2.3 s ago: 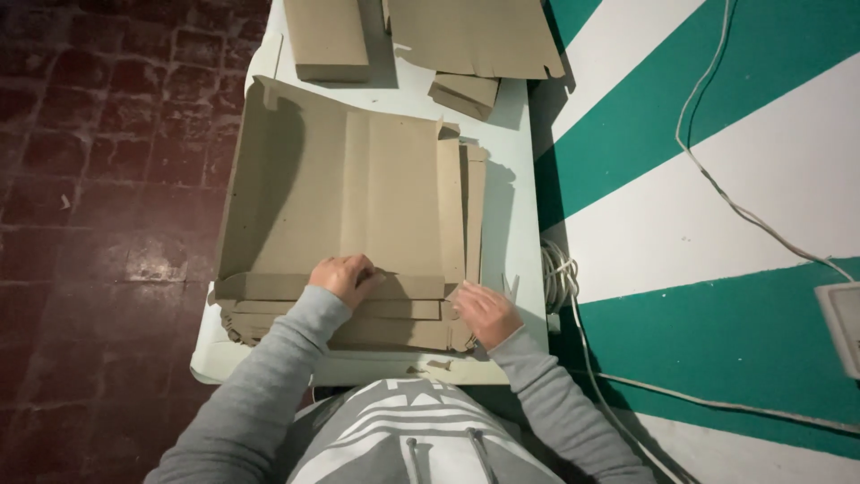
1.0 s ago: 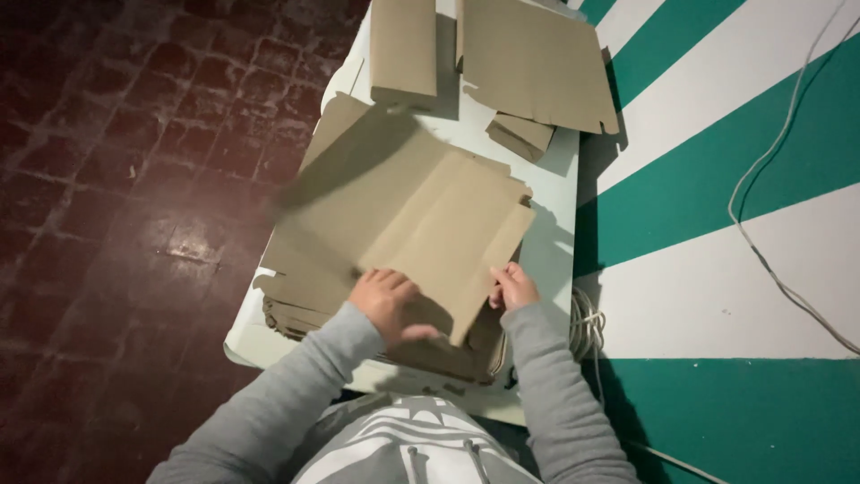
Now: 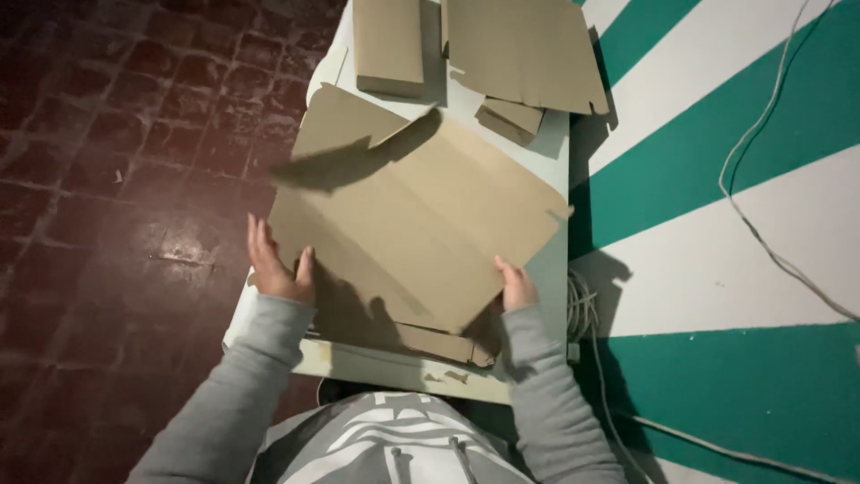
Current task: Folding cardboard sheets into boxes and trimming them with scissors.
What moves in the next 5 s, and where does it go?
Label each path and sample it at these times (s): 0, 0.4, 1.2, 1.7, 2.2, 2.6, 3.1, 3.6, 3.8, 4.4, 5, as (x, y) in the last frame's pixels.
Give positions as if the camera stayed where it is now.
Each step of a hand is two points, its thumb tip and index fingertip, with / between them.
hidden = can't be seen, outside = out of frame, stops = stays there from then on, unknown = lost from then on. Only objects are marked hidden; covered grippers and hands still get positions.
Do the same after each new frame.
creased cardboard box blank: (410, 226) (439, 233) (411, 236) (412, 237) (407, 234) (415, 236) stops
black-handled scissors: (516, 354) (516, 354) (522, 347) (511, 354) (497, 382) (494, 426) (440, 353) (427, 344) stops
left hand: (310, 251)/(271, 221) (431, 319)/(441, 317) (420, 320)/(430, 321) (420, 326)/(437, 325) stops
right hand: (503, 260)/(499, 266) (475, 313)/(464, 309) (505, 357)/(534, 354) (522, 375)/(541, 363) (509, 407)/(525, 395) (497, 419)/(496, 425) (474, 374)/(464, 392) (468, 371)/(462, 387) (469, 368)/(462, 388) (465, 371)/(461, 391) (461, 378)/(463, 392)

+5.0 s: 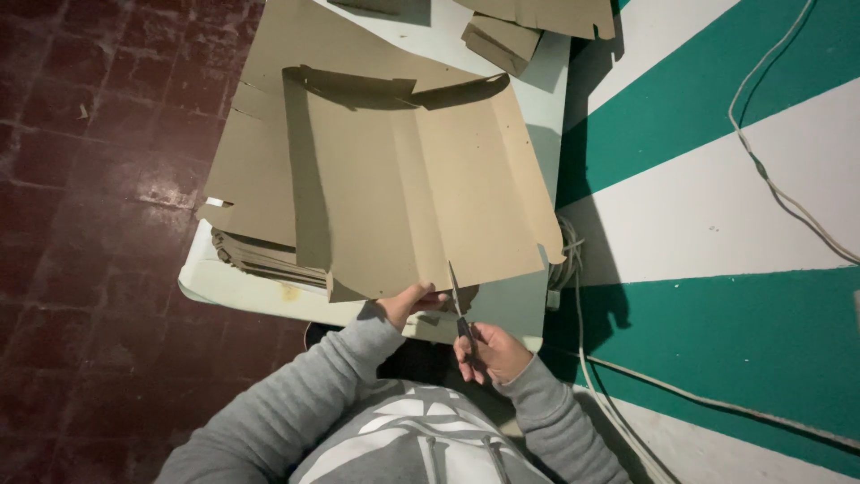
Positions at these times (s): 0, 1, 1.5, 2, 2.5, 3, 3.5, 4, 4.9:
creased cardboard box blank: (417, 186) (418, 189) (419, 188) (423, 190) (442, 191) (429, 186) stops
black-handled scissors: (460, 315) (456, 305) (455, 304) (457, 300) (460, 317) (433, 316) stops
left hand: (424, 285)/(438, 286) (410, 284)/(420, 292) (412, 285)/(421, 296) (414, 285)/(422, 301) (417, 279)/(425, 292) (412, 276)/(411, 298) (415, 280)/(412, 306) stops
right hand: (462, 339)/(463, 352) (470, 313)/(460, 341) (464, 320)/(458, 335) (470, 311)/(463, 330) (475, 339)/(454, 346) (442, 331)/(426, 352) (442, 329)/(427, 349) (439, 338)/(431, 351) (439, 342)/(438, 352)

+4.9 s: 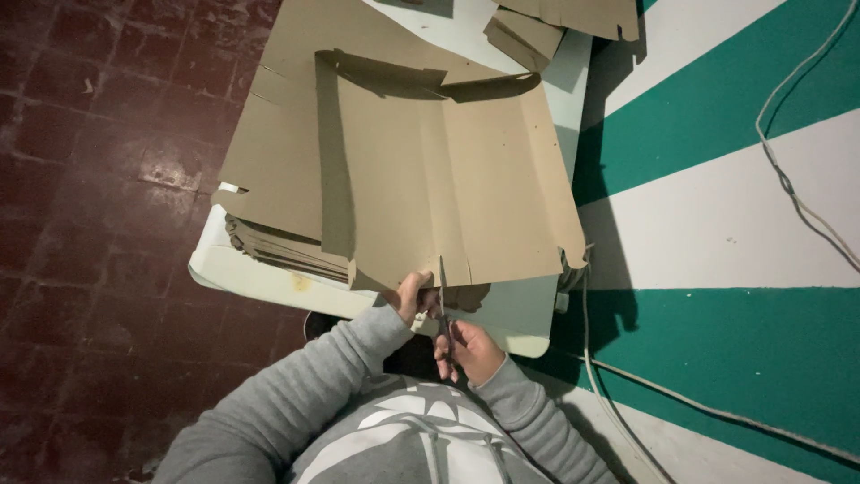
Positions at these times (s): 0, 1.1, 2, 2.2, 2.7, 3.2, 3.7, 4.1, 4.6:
creased cardboard box blank: (443, 179) (448, 183) (429, 167) (433, 166) (447, 174) (455, 183) (455, 173) stops
black-handled scissors: (445, 313) (446, 302) (531, 285) (533, 286) (559, 305) stops
left hand: (426, 274)/(422, 302) (428, 278)/(424, 308) (376, 264)/(378, 237) (324, 267)/(344, 229) (319, 264)/(342, 241) (348, 257)/(350, 250) (391, 248)/(365, 233) (385, 243)/(364, 219) (363, 235)/(372, 213)
right hand: (446, 338)/(444, 348) (453, 314)/(443, 335) (521, 300)/(543, 291) (531, 300)/(540, 299) (451, 274)/(453, 258) (409, 279)/(408, 251) (405, 247)/(429, 241) (415, 246)/(450, 234) (450, 246)/(467, 244)

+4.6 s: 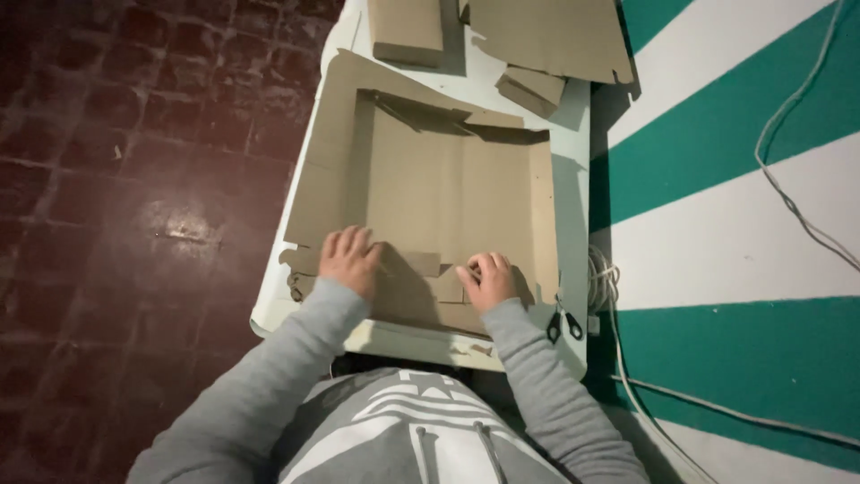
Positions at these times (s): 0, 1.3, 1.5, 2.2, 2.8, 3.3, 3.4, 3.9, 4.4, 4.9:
creased cardboard box blank: (450, 202) (436, 203) (434, 200) (383, 196) (381, 197) (374, 208) (374, 204) (372, 194) (371, 187) (369, 185)
left hand: (371, 264)/(378, 243) (428, 282)/(399, 261) (428, 278)/(400, 259) (370, 266)/(339, 255) (361, 259)/(328, 256) (383, 302)/(387, 278) (391, 292)/(386, 275) (413, 276)/(384, 250) (404, 273)/(405, 248) (419, 276)/(428, 256)
right hand: (456, 269)/(473, 266) (431, 277)/(455, 275) (432, 276)/(457, 281) (450, 311)/(462, 275) (440, 308)/(441, 265) (447, 310)/(443, 287) (444, 299)/(450, 286) (423, 277)/(460, 257) (477, 270)/(493, 264) (475, 295)/(481, 279)

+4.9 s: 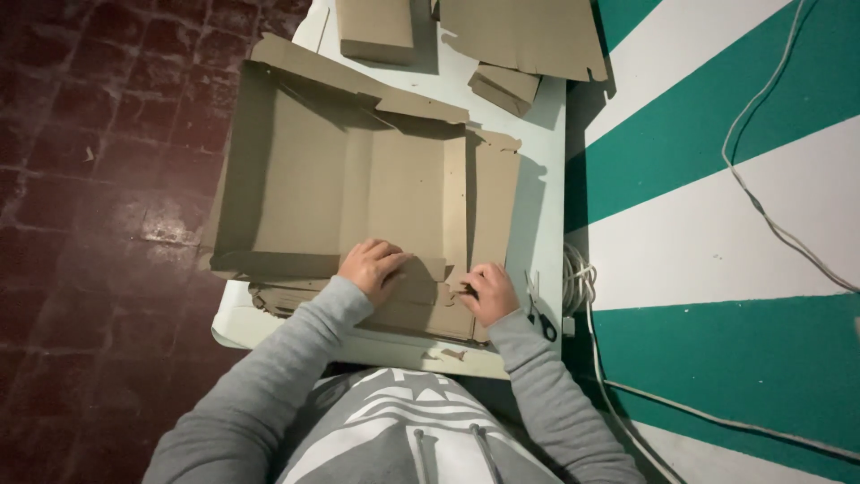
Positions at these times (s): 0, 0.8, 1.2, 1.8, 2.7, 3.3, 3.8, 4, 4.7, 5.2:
creased cardboard box blank: (349, 186) (352, 190) (348, 188) (343, 197) (341, 193) (352, 168) (371, 172) (377, 171) (412, 153) (415, 181)
left hand: (401, 277)/(410, 256) (420, 275)/(417, 266) (412, 263)/(410, 265) (409, 267)/(413, 274) (411, 263)/(404, 264) (242, 258)/(251, 223) (350, 253)/(349, 237) (363, 252)/(350, 246) (408, 240)/(406, 238) (410, 253)/(414, 253)
right hand: (459, 294)/(463, 279) (465, 287)/(468, 281) (462, 273)/(466, 271) (434, 263)/(444, 259) (419, 266)/(427, 261) (487, 182)/(492, 171) (394, 300)/(393, 270) (404, 292)/(406, 272) (449, 254)/(460, 256) (454, 259)/(464, 261)

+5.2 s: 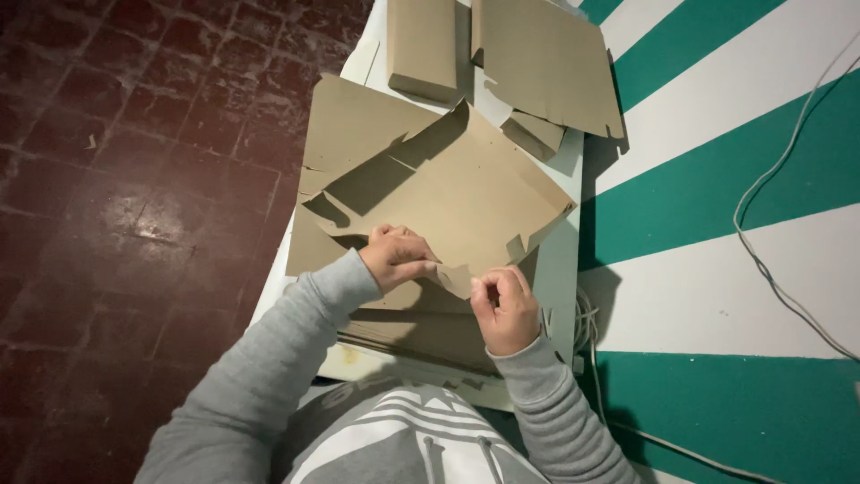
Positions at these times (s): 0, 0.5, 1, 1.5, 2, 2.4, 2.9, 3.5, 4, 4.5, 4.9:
creased cardboard box blank: (446, 204) (440, 207) (439, 198) (435, 200) (413, 237) (402, 208) (394, 192) (384, 196) (375, 193) (417, 200) (414, 243)
left hand: (430, 272)/(434, 272) (434, 276)/(433, 275) (433, 284)/(434, 285) (435, 292)/(436, 288) (325, 233)/(360, 213) (385, 282)/(382, 274) (397, 279)/(395, 270) (416, 283)/(415, 282) (414, 291)/(414, 284) (348, 266)/(339, 233) (344, 234)/(333, 198)
right hand: (476, 282)/(485, 285) (467, 290)/(478, 290) (452, 297)/(461, 296) (453, 310)/(458, 292) (536, 279)/(531, 267) (487, 274)/(489, 264) (458, 303)/(466, 300) (447, 292)/(457, 292) (423, 296)/(431, 292) (432, 305)/(444, 309) (388, 373)/(382, 356)

